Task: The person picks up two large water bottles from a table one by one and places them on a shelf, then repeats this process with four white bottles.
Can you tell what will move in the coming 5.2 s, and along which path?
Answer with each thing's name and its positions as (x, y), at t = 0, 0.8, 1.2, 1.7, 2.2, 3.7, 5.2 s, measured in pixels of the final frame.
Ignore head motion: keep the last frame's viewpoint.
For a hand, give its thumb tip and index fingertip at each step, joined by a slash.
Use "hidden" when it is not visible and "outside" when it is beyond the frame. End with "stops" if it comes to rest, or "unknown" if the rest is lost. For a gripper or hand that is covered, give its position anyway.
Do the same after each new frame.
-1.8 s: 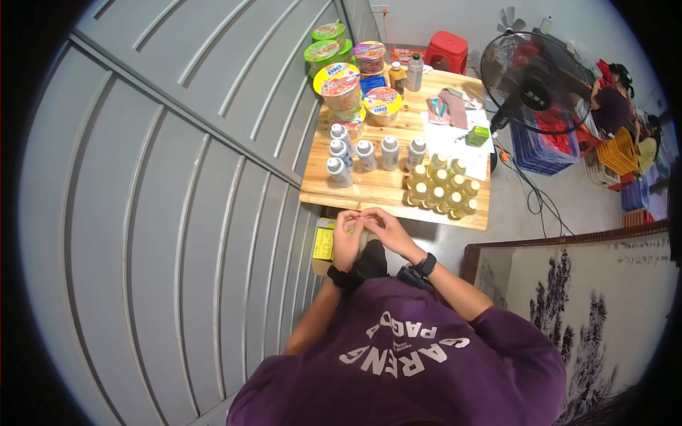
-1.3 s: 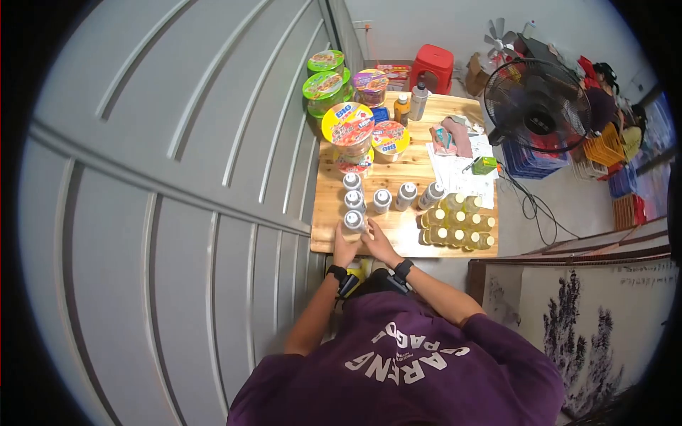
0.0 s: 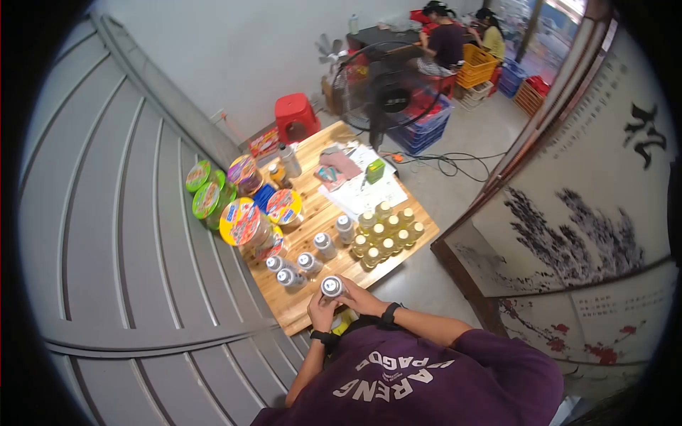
white bottle with blue label: (331, 290) (486, 297) (533, 333) (563, 382) (574, 412) hidden hidden
left hand: (337, 298)/(328, 286) (480, 312)/(480, 293) (524, 343)/(531, 329) (554, 382)/(563, 377) (568, 410)/(576, 406) unknown
right hand: (337, 300)/(336, 275) (490, 316)/(503, 293) (532, 346)/(541, 337) (563, 387)/(566, 390) (573, 413)/(573, 418) unknown

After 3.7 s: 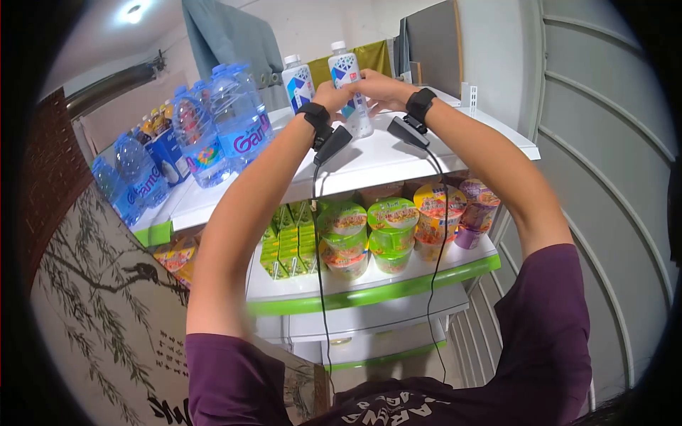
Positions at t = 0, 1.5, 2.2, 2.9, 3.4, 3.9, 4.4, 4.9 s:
white bottle with blue label: (348, 89) (329, 79) (334, 90) stops
left hand: (355, 93)/(351, 90) (344, 92)/(341, 97) (442, 96)/(441, 72) outside unknown
right hand: (337, 88)/(346, 83) (320, 85)/(337, 79) (431, 70)/(417, 80) outside unknown

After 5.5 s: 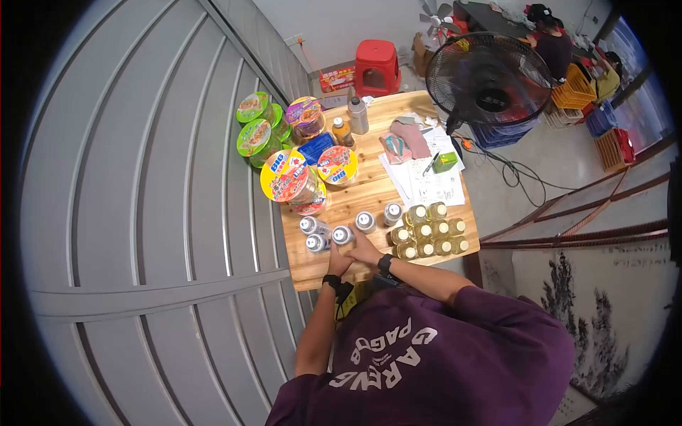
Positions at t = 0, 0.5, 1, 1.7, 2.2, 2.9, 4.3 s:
white bottle with blue label: (343, 237) (347, 248) (324, 300) outside outside outside hidden
left hand: (358, 253)/(339, 230) (356, 259)/(338, 244) (338, 302)/(315, 297) outside outside outside unknown
right hand: (344, 253)/(350, 222) (350, 253)/(345, 234) (337, 305)/(319, 284) outside outside outside unknown

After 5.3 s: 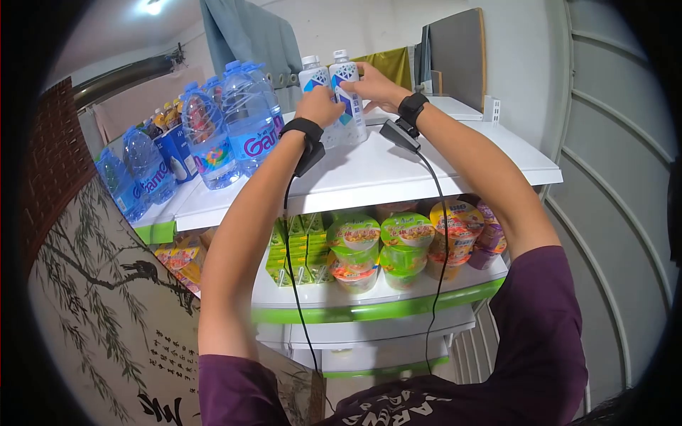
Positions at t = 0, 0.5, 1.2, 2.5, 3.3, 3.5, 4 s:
white bottle with blue label: (347, 98) (346, 97) (300, 132) stops
left hand: (342, 106)/(333, 104) (344, 118)/(337, 112) (345, 198)/(337, 153) outside unknown
right hand: (340, 85)/(351, 69) (338, 92)/(353, 71) (324, 164)/(323, 135) outside unknown

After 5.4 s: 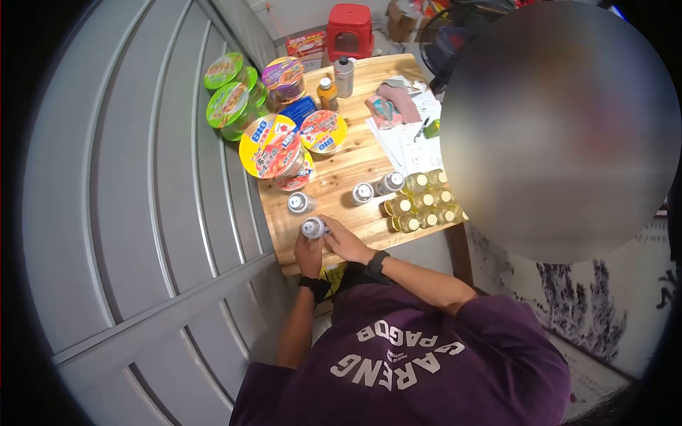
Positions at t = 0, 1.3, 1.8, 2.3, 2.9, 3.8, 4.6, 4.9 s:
white bottle with blue label: (313, 229) (511, 357) (494, 421) outside outside hidden hidden hidden
left hand: (324, 235)/(311, 222) (502, 358)/(512, 344) (491, 423)/(498, 421) outside outside unknown
right hand: (326, 235)/(323, 214) (513, 381)/(522, 367) outside outside outside unknown

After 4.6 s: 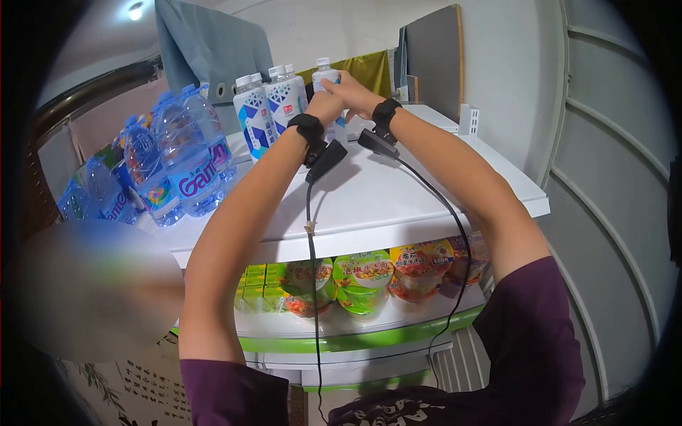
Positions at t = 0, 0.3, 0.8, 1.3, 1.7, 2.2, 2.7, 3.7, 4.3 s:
white bottle with blue label: (329, 100) (329, 99) (307, 105) (307, 105) hidden hidden hidden hidden hidden
left hand: (342, 92)/(337, 99) (341, 99)/(339, 105) (358, 97)/(358, 81) (349, 311)/(346, 252) outside/(270, 425) outside unknown
right hand: (318, 78)/(330, 76) (315, 81)/(331, 76) (336, 65)/(337, 68) (319, 255)/(309, 194) outside/(247, 422) outside unknown

